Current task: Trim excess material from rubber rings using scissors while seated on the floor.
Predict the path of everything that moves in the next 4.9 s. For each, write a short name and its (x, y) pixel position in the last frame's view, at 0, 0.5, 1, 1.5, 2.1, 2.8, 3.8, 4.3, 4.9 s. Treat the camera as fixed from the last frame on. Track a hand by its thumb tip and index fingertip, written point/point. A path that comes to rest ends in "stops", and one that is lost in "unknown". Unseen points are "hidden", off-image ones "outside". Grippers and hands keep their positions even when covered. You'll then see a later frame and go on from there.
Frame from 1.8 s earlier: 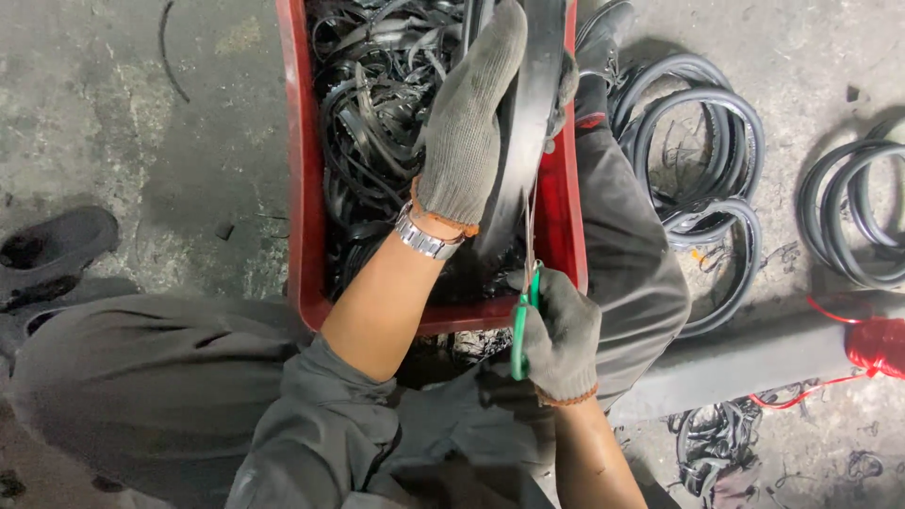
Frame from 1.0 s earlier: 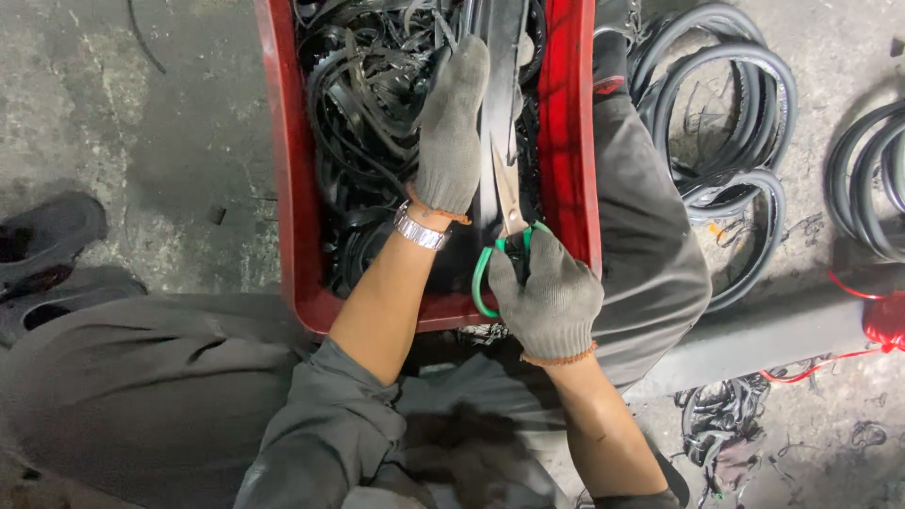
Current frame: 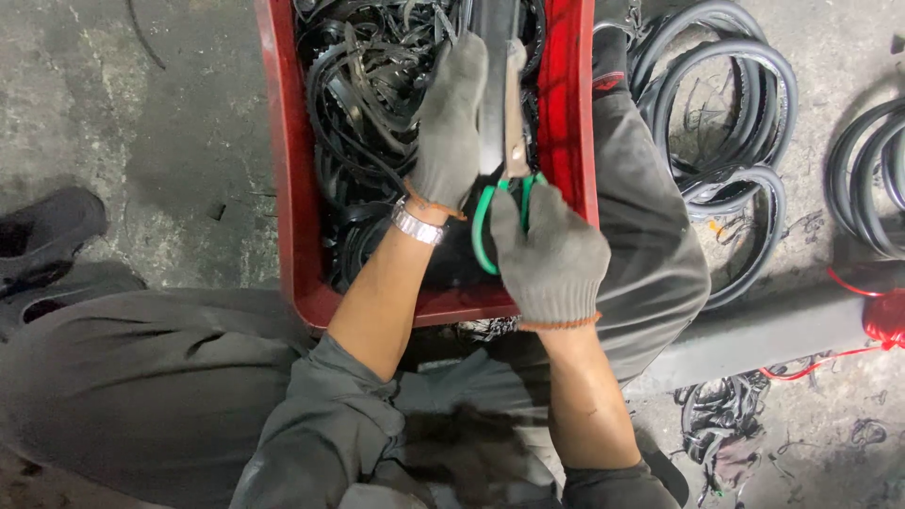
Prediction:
green-handled scissors: (513, 175) (534, 225) (542, 264) (516, 235) (517, 206) (515, 177) (532, 148) (553, 77) (552, 212)
black rubber ring: (492, 78) (510, 122) (518, 103) (502, 93) (503, 80) (497, 74) (503, 69) (511, 87) (508, 104)
left hand: (475, 56)/(507, 47) (484, 9)/(544, 24) outside/(549, 21) (480, 73)/(482, 38) (484, 59)/(535, 55) (478, 76)/(495, 59) (510, 115)/(505, 72) (507, 86)/(524, 80) outside
right hand: (497, 190)/(529, 212) (530, 236)/(537, 230) (534, 292)/(546, 272) (496, 258)/(533, 238) (498, 229)/(531, 225) (496, 199)/(530, 217) (511, 168)/(544, 185) (539, 89)/(572, 130) (549, 230)/(548, 230)

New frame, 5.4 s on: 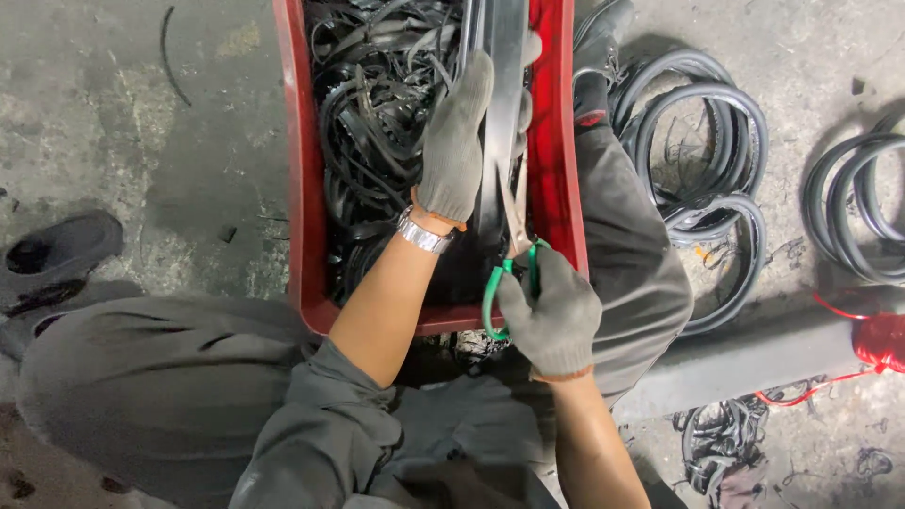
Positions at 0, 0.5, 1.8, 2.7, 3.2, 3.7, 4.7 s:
green-handled scissors: (518, 249) (512, 247) (525, 178) (542, 180) (521, 184) (504, 180) (603, 222)
black rubber ring: (499, 106) (513, 111) (508, 111) (523, 92) (443, 64) outside (524, 91)
left hand: (477, 59)/(538, 47) (486, 89)/(527, 74) (485, 108)/(503, 87) (513, 124)/(519, 110) outside (561, 12)/outside (596, 50)/outside
right hand: (505, 271)/(529, 261) (490, 267)/(522, 254) (514, 195)/(537, 207) (528, 198)/(550, 212) (520, 193)/(527, 200) (505, 188)/(510, 196) (600, 242)/(555, 214)

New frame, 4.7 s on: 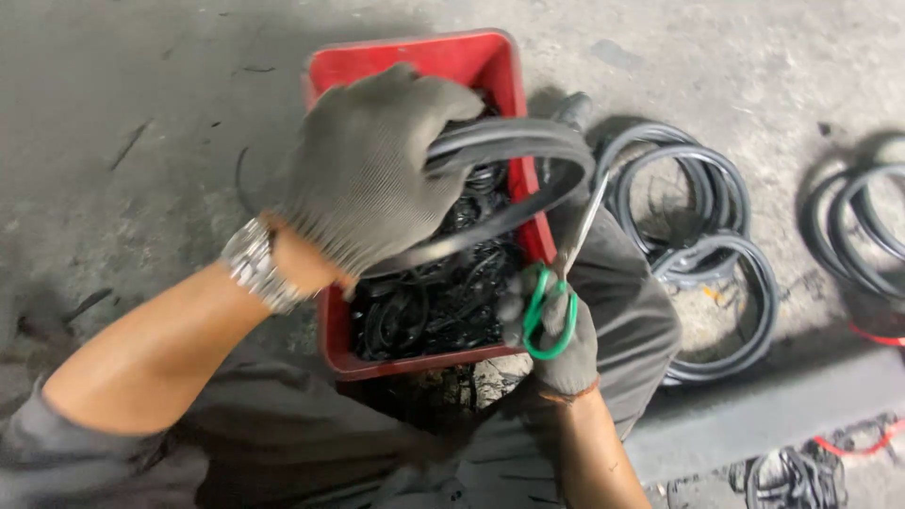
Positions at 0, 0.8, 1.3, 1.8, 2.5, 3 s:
green-handled scissors: (560, 276) (671, 197) outside (684, 329) (330, 310) hidden
black rubber ring: (481, 191) (503, 248) outside (866, 280) stops
black rubber ring with ragged edges: (682, 202) (682, 202) (682, 202) (682, 202) (682, 202) (678, 228)
left hand: (465, 156)/(470, 121) (438, 345)/(435, 282) unknown
right hand: (557, 290)/(525, 276) (626, 197)/(611, 196) (725, 311)/(710, 310) (676, 321)/(672, 327) (487, 292)/(493, 262) (629, 257)/(648, 254)

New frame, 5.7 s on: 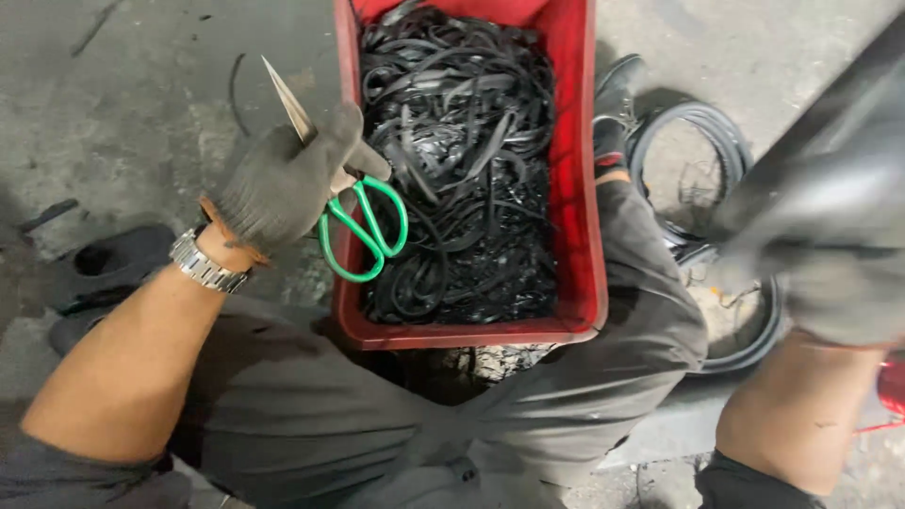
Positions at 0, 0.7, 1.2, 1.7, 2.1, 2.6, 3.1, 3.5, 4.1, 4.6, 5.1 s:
green-handled scissors: (339, 184) (287, 214) (459, 264) (634, 222) (589, 219) (498, 289) stops
black rubber ring with ragged edges: hidden (448, 180) (447, 174) (451, 179) (493, 115) (431, 68) (563, 192) (567, 215) (608, 198) (860, 196) outside
left hand: (355, 117)/(373, 173) (340, 141)/(372, 199) (475, 259)/(456, 258) (476, 306)/(450, 281) (494, 92)/(459, 119) outside (559, 245)/(555, 245) (559, 108)/(585, 124) (558, 187)/(559, 198) (240, 107)/(238, 136) (436, 146)/(414, 146)

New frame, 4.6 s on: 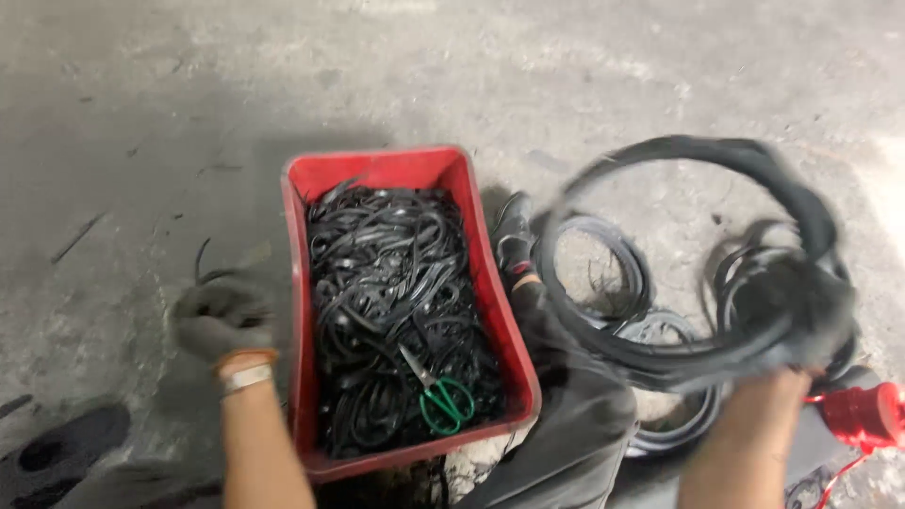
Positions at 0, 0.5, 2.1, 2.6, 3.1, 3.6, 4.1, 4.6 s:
black rubber ring with ragged edges: (686, 262) (820, 333) hidden hidden (594, 285) (513, 342) (491, 336) (461, 334)
left hand: (213, 284)/(211, 306) (378, 283)/(362, 286) (352, 233)/(344, 237) (441, 240)/(436, 230) (421, 237)/(414, 222) (442, 268)/(446, 237) (504, 389)/(512, 325) (520, 400)/(515, 379)
right hand: (827, 268)/(810, 261) outside/(900, 372) unknown

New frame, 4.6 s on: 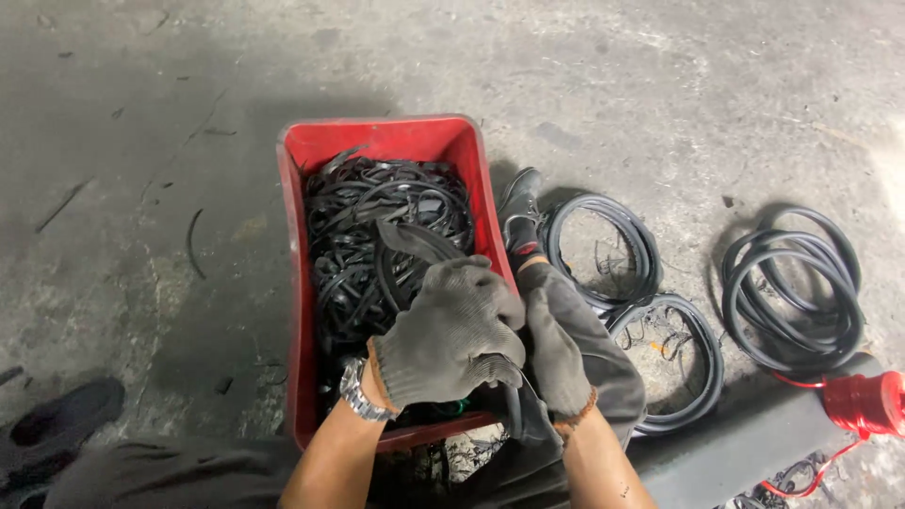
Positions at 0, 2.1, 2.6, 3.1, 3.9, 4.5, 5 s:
green-handled scissors: (455, 407) (455, 407) (455, 407) (455, 407) (437, 394) (460, 364) (550, 352)
black rubber ring with ragged edges: (460, 318) hidden hidden (621, 244) (357, 278) (353, 285) (383, 268)
thin strip of excess rubber: hidden hidden (351, 174) (414, 262) hidden hidden hidden
left hand: (520, 386)/(516, 364) (110, 274)/(103, 264) (231, 164)/(222, 154) (407, 176)/(390, 175) (299, 219)/(334, 223) (275, 212)/(322, 216) (351, 213)/(425, 208)

